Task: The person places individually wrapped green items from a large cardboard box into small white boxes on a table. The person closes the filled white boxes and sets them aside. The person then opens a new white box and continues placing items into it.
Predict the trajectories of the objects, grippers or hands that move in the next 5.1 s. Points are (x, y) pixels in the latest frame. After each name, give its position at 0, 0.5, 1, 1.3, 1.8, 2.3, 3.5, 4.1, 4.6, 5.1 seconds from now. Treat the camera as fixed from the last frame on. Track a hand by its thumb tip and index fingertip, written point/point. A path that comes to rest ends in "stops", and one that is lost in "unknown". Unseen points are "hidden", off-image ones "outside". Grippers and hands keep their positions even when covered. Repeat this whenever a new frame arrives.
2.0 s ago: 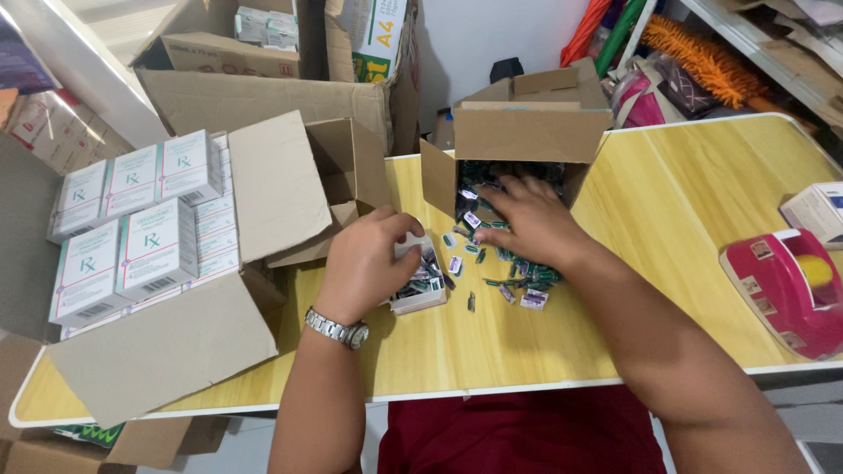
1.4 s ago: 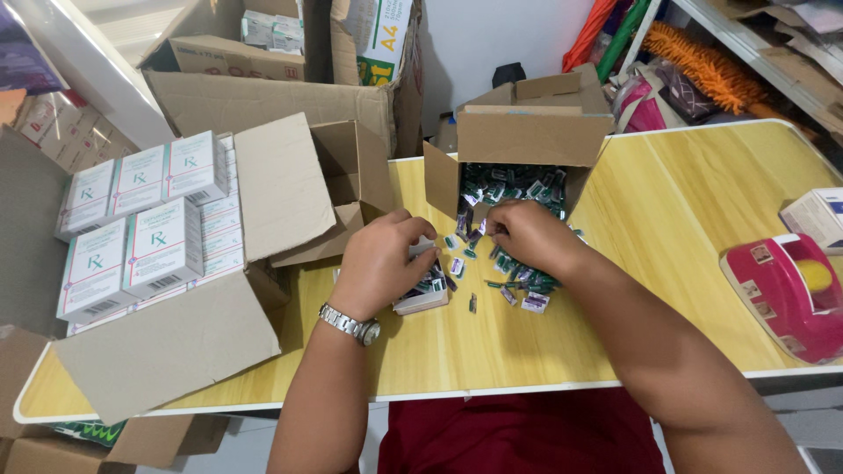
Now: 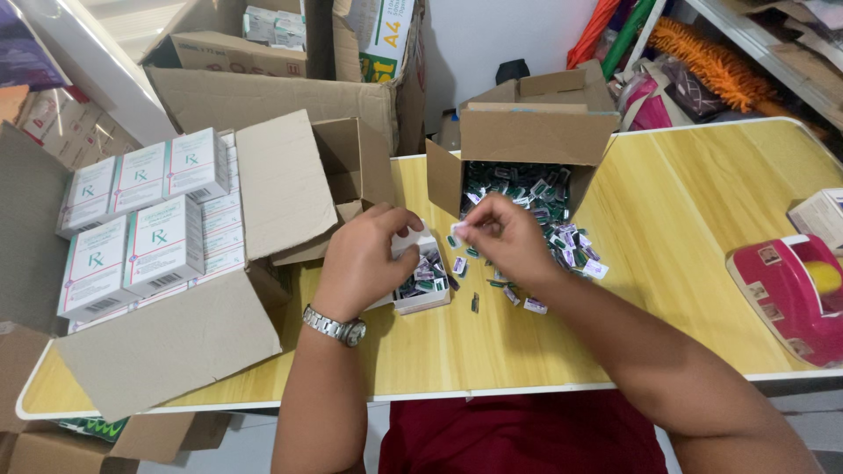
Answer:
small bunch of wrapped green capsules: hidden hidden (480, 235) (464, 249) (457, 251) (458, 246) hidden hidden hidden hidden
wrapped green capsule: hidden hidden hidden hidden hidden hidden hidden (482, 248) (456, 245) (440, 259)
left hand: (413, 253)/(417, 230) (418, 242)/(417, 228) (432, 246)/(431, 234) (457, 263)/(445, 254) (445, 257)/(440, 246) (459, 272)/(442, 261) (409, 233)/(396, 232) (424, 238)/(407, 231) (456, 259)/(447, 241) (435, 252)/(426, 246)
right hand: (459, 231)/(467, 226) (476, 264)/(461, 223) (475, 238)/(474, 234) (465, 238)/(461, 235) (461, 236)/(451, 229) (465, 227)/(462, 225) (455, 249)/(440, 217) (487, 254)/(480, 245) (467, 246)/(462, 242) (455, 250)/(456, 246)

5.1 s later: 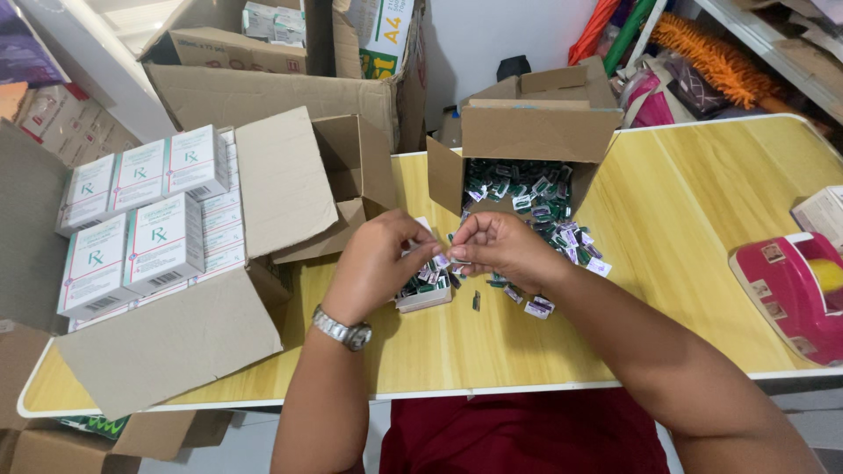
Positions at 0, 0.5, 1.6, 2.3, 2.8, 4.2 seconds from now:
handful of wrapped green capsules: hidden hidden hidden (473, 206) (501, 227) (491, 235)
left hand: (438, 251)/(429, 245) (409, 224)/(398, 221) (417, 222)/(406, 221) (419, 229)/(407, 225) (441, 239)/(430, 235) (467, 241)/(470, 228)
right hand: (458, 249)/(459, 245) (425, 265)/(424, 258) (456, 279)/(438, 243) (471, 223)/(477, 190) (505, 235)/(498, 225) (494, 220)/(471, 216)

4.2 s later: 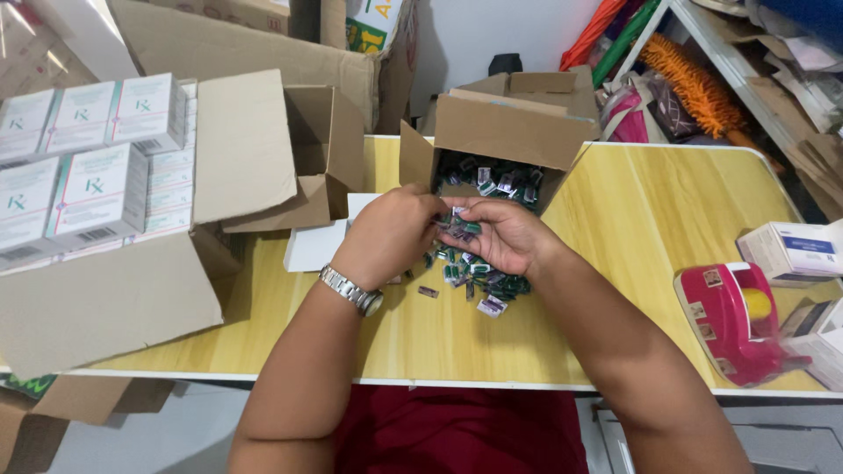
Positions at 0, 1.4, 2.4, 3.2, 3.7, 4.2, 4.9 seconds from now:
handful of wrapped green capsules: (460, 225) (451, 232) (450, 237) (454, 230) (450, 235) (455, 240) (446, 235)
left hand: (433, 228)/(438, 215) (406, 227)/(414, 208) (432, 236)/(439, 220) (441, 248)/(436, 239) (421, 238)/(423, 213) (444, 242)/(445, 236) (419, 229)/(408, 219)
right hand: (465, 210)/(442, 204) (460, 223)/(433, 211) (454, 226)/(426, 216) (462, 208)/(439, 204) stops

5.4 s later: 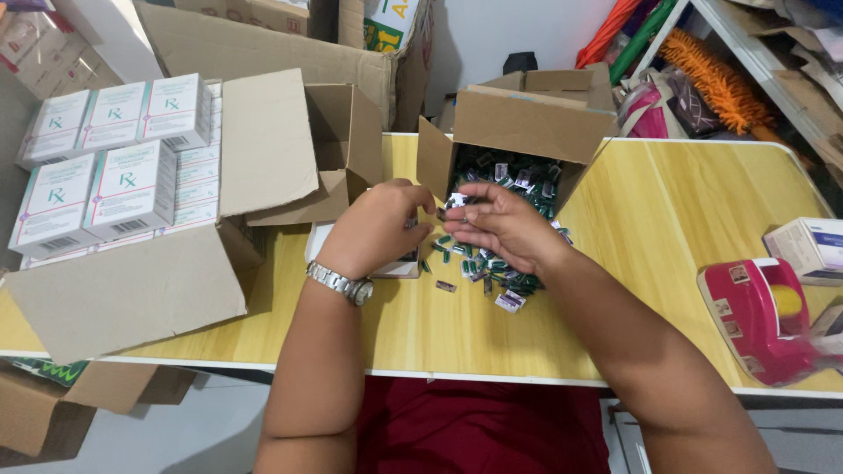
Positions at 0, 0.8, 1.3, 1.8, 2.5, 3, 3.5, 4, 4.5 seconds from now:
purple wrapped capsule: hidden hidden (500, 353) (500, 353) (492, 346) (482, 284) hidden hidden hidden
left hand: (428, 230)/(427, 214) (451, 228)/(451, 208) (461, 228)/(464, 207) (449, 229)/(459, 218) (386, 236)/(392, 240) (440, 235)/(436, 218) (420, 202)/(414, 192) (403, 183)/(396, 181) (415, 192)/(408, 186)
right hand: (472, 213)/(464, 195) (471, 214)/(470, 210) (478, 208)/(462, 213) (496, 170)/(434, 202) (494, 355)/(487, 331) (493, 284)/(487, 277) (473, 260)/(471, 249) (438, 207)/(437, 198) (461, 213)/(453, 207)

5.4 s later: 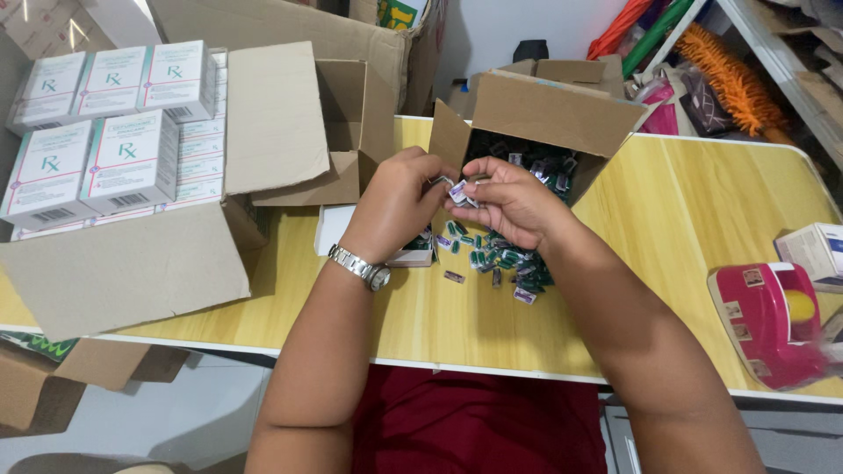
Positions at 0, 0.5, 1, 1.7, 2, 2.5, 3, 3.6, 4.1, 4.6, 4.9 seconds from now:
small bunch of wrapped green capsules: hidden hidden hidden (484, 208) (487, 210) (465, 200) (447, 210) hidden hidden hidden hidden
left hand: (445, 190)/(451, 176) (433, 202)/(430, 181) (439, 212)/(442, 181) (400, 229)/(404, 215) (420, 222)/(419, 199) (468, 212)/(465, 195) (434, 202)/(434, 203) (433, 200)/(420, 184) (443, 201)/(433, 185) stops
right hand: (469, 186)/(466, 173) (464, 193)/(457, 174) (459, 197)/(456, 168) (493, 216)/(494, 192) (490, 227)/(487, 207) (469, 200)/(476, 187) (464, 205)/(460, 195) (497, 212)/(494, 200) (499, 195)/(485, 190) (482, 196)/(482, 190) (479, 235)/(479, 213)

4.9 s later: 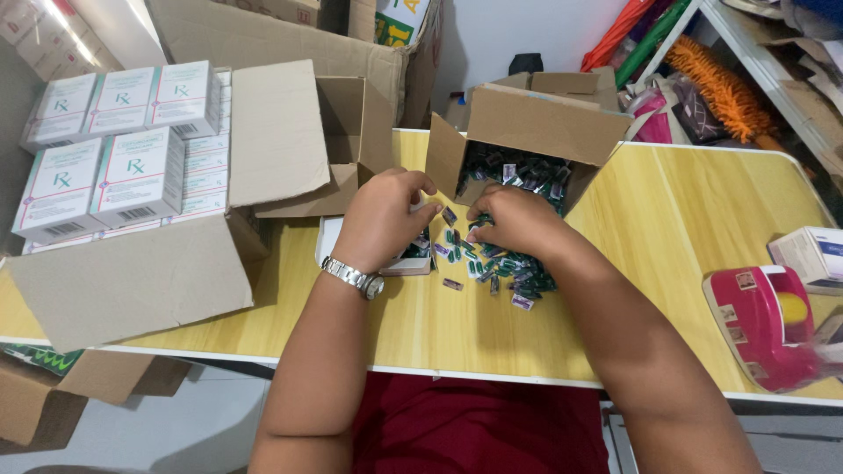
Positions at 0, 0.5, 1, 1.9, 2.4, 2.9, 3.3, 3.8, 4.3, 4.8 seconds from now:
small bunch of wrapped green capsules: (479, 224) (461, 202) (454, 207) (401, 224) hidden hidden hidden hidden hidden hidden
bunch of green and white capsule packets: hidden hidden hidden hidden (496, 202) (483, 207) (462, 211) (456, 213) (454, 206) (458, 212)
left hand: (438, 209)/(430, 195) (456, 221)/(452, 197) (453, 216)/(455, 194) (394, 229)/(406, 215) (406, 202)/(402, 186) (429, 212)/(429, 195) (447, 225)/(443, 207) (449, 231)/(448, 217) (446, 208)/(440, 201) (418, 197)/(422, 186)
right hand: (475, 243)/(476, 222) (468, 195)/(461, 201) (462, 199)/(455, 206) (514, 174)/(505, 155) (494, 217)/(492, 192) (476, 222)/(458, 205) (466, 224)/(447, 202) (461, 221)/(447, 209) (458, 213)/(451, 209) (472, 202)/(452, 194)

